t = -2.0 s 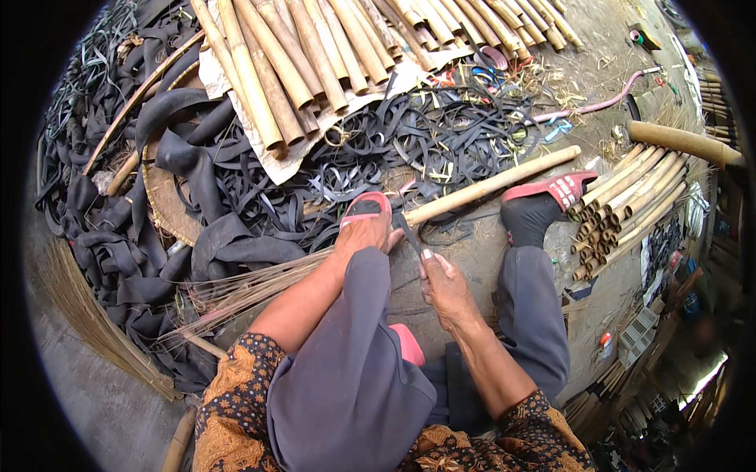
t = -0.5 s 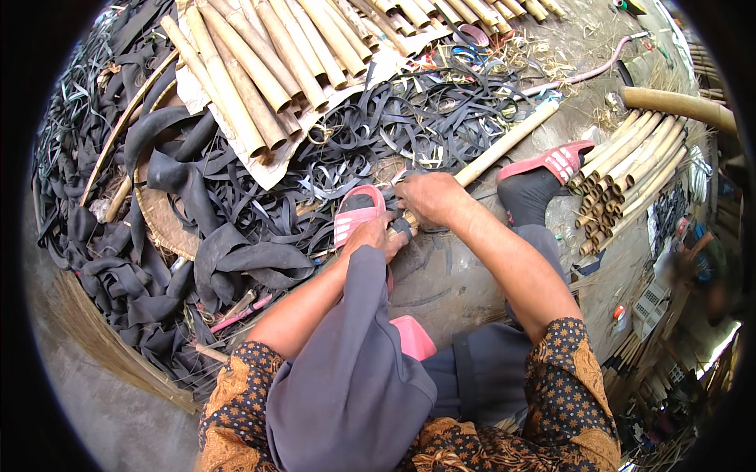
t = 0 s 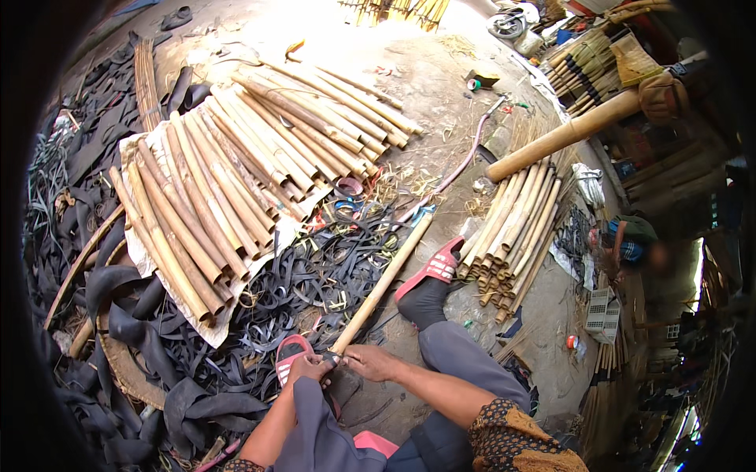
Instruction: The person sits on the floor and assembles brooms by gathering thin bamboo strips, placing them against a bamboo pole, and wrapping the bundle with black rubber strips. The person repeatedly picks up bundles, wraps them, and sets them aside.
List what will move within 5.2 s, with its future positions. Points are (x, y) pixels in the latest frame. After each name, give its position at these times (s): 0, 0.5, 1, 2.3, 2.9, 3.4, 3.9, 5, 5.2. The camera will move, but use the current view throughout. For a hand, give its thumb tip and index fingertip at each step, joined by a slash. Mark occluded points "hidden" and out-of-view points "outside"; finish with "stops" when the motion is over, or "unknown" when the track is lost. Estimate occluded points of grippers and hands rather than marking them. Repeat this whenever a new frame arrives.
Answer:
broom with bamboo handle: (360, 316) (366, 317) (375, 316) (467, 410) (615, 334) (576, 281) (558, 226) (551, 240) (551, 240)
black rubber strip: (330, 359) (328, 357) (328, 357) hidden (657, 259) (588, 232) (577, 186) hidden hidden
few loose thin sticks: hidden hidden hidden hidden (513, 353) (513, 353) (513, 353) (480, 364) (477, 359)
left hand: (337, 361)/(329, 367) (330, 354)/(323, 361) (335, 355)/(319, 352) (245, 402)/(227, 387) (522, 451)/(557, 439) (425, 432)/(426, 417) (411, 438)/(415, 421) (374, 426)/(370, 406) (370, 419)/(364, 399)
right hand: (345, 362)/(349, 359) (335, 367)/(342, 362) (339, 363)/(348, 356) (549, 347)/(598, 335) (489, 400)/(488, 401) (476, 339)/(472, 350) (499, 260)/(508, 257) (469, 365)/(475, 378) (459, 350)/(470, 364)

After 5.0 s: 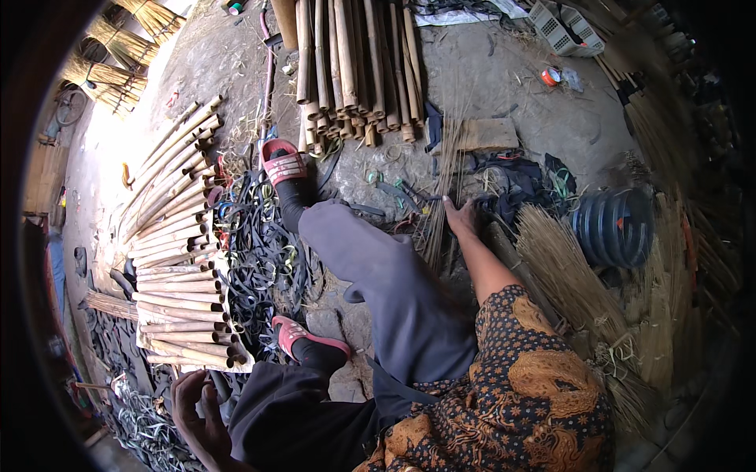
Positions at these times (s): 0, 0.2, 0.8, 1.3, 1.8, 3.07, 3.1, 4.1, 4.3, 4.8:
few loose thin sticks: (448, 189) (444, 184) (475, 172) (461, 191) stops
thick bundle of thin sticks: hidden hidden hidden (494, 301) (494, 301) (515, 306) (515, 305) (308, 149) (222, 147) (302, 239)
left hand: (206, 391)/(201, 379) (209, 386)/(203, 374) (218, 377)/(211, 368) (207, 359)/(202, 344) (204, 349)/(201, 330) (220, 363)/(215, 343) (221, 363)/(215, 343) (262, 363)/(243, 351) (252, 347)/(230, 335) (210, 364)/(197, 365)
right hand: (443, 197)/(471, 198) (423, 191)/(456, 189) (467, 180)/(471, 182) (500, 219)/(504, 213) (520, 300)/(527, 289) (516, 327)/(527, 312) (518, 326)/(527, 311) (266, 301)/(203, 293) (244, 346)/(262, 251) (509, 77)/(486, 77)

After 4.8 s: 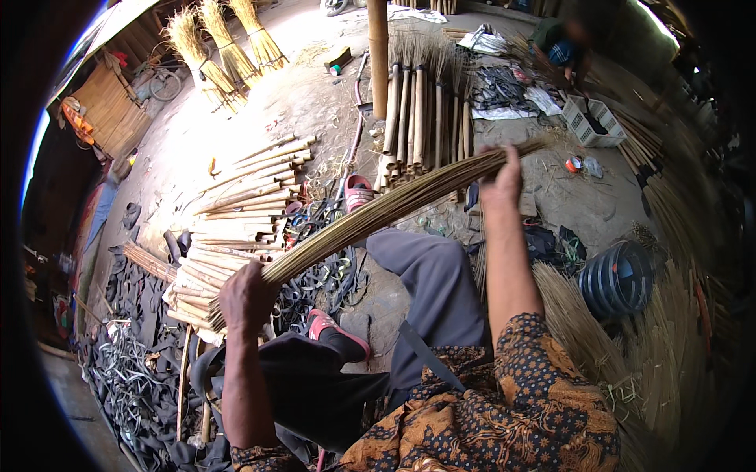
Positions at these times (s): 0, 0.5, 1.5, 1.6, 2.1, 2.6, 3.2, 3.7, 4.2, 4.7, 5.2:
thick bundle of thin sticks: (378, 212) (274, 142) (498, 223) stops
slim bunch of thin sticks: hidden hidden hidden hidden hidden (504, 241) (508, 230) (519, 178) (212, 267) (308, 238) (169, 292)
left hand: (269, 280)/(259, 276) (292, 259)/(284, 258) (251, 287)/(246, 276) (255, 284)/(250, 274) (266, 282)/(260, 274) (265, 285)/(260, 276) (271, 286)/(262, 275) (290, 282)/(284, 270) (251, 246)/(272, 239) (336, 278)/(340, 292) (241, 278)/(259, 296)
right hand: (507, 141)/(497, 143) (312, 217)/(334, 197) (485, 252)/(495, 255) (487, 253)/(504, 254) (491, 268)/(501, 268) (497, 263)/(508, 266) (503, 256)/(512, 258) (509, 223)/(511, 230) (302, 297)/(298, 280) (334, 320)/(332, 318) (290, 322)/(285, 310)

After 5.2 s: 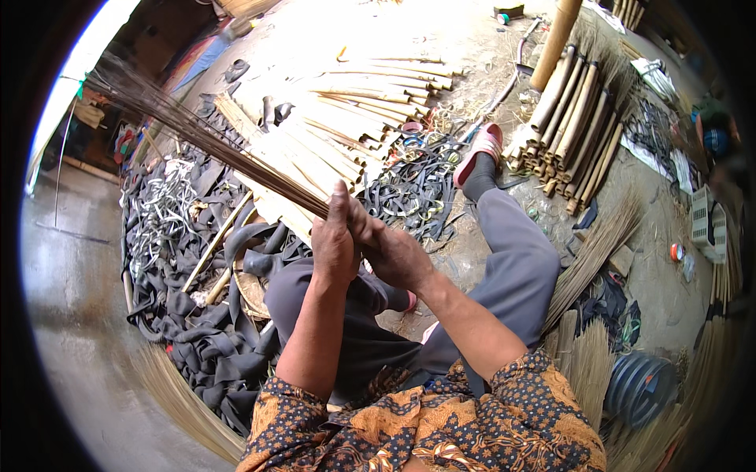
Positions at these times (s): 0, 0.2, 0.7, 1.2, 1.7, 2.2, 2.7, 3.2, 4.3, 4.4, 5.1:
slim bunch of thin sticks: (242, 163) (203, 210) (224, 183) (223, 216) (219, 229) (227, 189) (198, 281) (198, 310) hidden hidden hidden
grey weathered bamboo pole: hidden hidden hidden hidden hidden (325, 138) (320, 134) (308, 130) (299, 170) stops
pale bamboo pole: hidden hidden hidden hidden hidden (333, 129) (333, 129) (333, 129) (324, 125) (319, 125) (279, 157)
left hand: (335, 182)/(346, 211) (245, 190)/(272, 217) (304, 188)/(329, 217) (287, 224)/(316, 262) (267, 223)/(289, 252) (266, 198)/(285, 211) (222, 282)/(250, 282) (221, 303)/(249, 311) (226, 329)/(253, 334) (227, 329)/(254, 334) (234, 330)/(264, 336)
right hand: (362, 247)/(363, 232) (417, 197)/(393, 193) (382, 228)/(369, 234) (375, 274)/(380, 259) (408, 141)/(418, 145) (386, 175)/(393, 175) (354, 168)/(357, 155) (342, 163)/(349, 165) (347, 150)/(353, 151) (341, 147)/(347, 151) (321, 204)/(342, 207)

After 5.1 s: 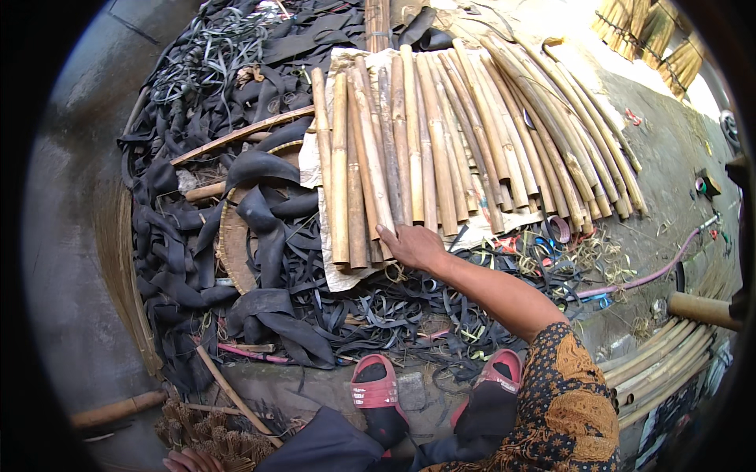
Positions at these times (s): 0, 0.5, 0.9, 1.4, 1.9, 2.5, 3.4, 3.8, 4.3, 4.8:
pale bamboo pole: (370, 151) (435, 138) (435, 138) (435, 138) (441, 146) (384, 155) (354, 173) stops
brownish bamboo pole: (469, 124) (477, 121) (461, 114) (383, 155) stops
grey-brown bamboo pole with node: hidden (477, 139) (477, 139) (477, 139) (477, 139) (477, 139) (473, 142) (469, 136) (401, 114) (385, 149)
left hand: (164, 460)/outside (164, 454)/(196, 470) (165, 455)/(196, 467) (168, 459)/(199, 470) (170, 455)/(200, 467) (169, 456)/(200, 468) (170, 452)/(202, 464) (173, 454)/(204, 466) (184, 464)/outside (190, 471)/outside
right hand: (381, 230)/(404, 242) (490, 194)/(502, 187) (465, 193)/(470, 193) (412, 225)/(421, 223) (429, 222)/(445, 215) (382, 231)/(396, 218) (482, 207)/(494, 197) (475, 192)/(482, 195) (418, 189)/(414, 187) (419, 198)/(397, 205)

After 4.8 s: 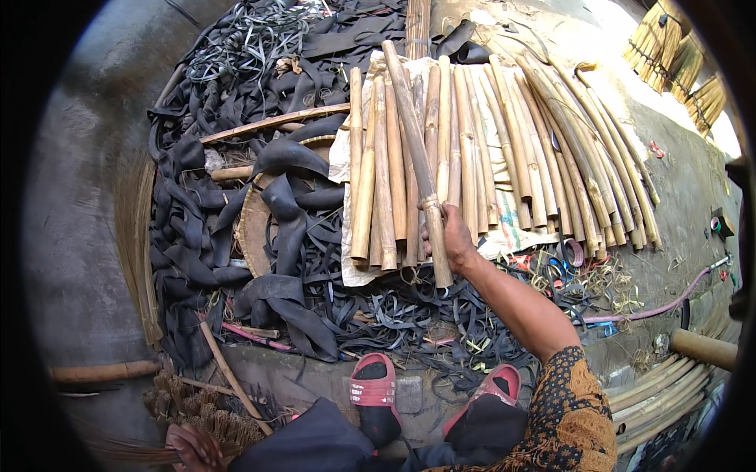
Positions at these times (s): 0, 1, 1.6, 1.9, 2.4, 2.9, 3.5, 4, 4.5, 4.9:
grey-brown bamboo pole with node: (416, 153) (397, 167) stops
left hand: (175, 438)/(199, 453) (171, 432)/(200, 449) (173, 430)/(200, 447) (172, 430)/(199, 447) (168, 428)/(197, 445) (164, 420)/(190, 436) (164, 408)/(185, 422) (171, 404)/(192, 423) (164, 398)/(187, 422) (169, 401)/(190, 426)
right hand: (443, 205)/(421, 210) (403, 231)/(416, 205) (412, 233)/(420, 220) (438, 225)/(447, 217) (463, 222)/(471, 218) (531, 220)/(545, 213) (505, 218)/(522, 213) (505, 204)/(520, 199) (498, 187)/(490, 189) (483, 191)/(489, 197)

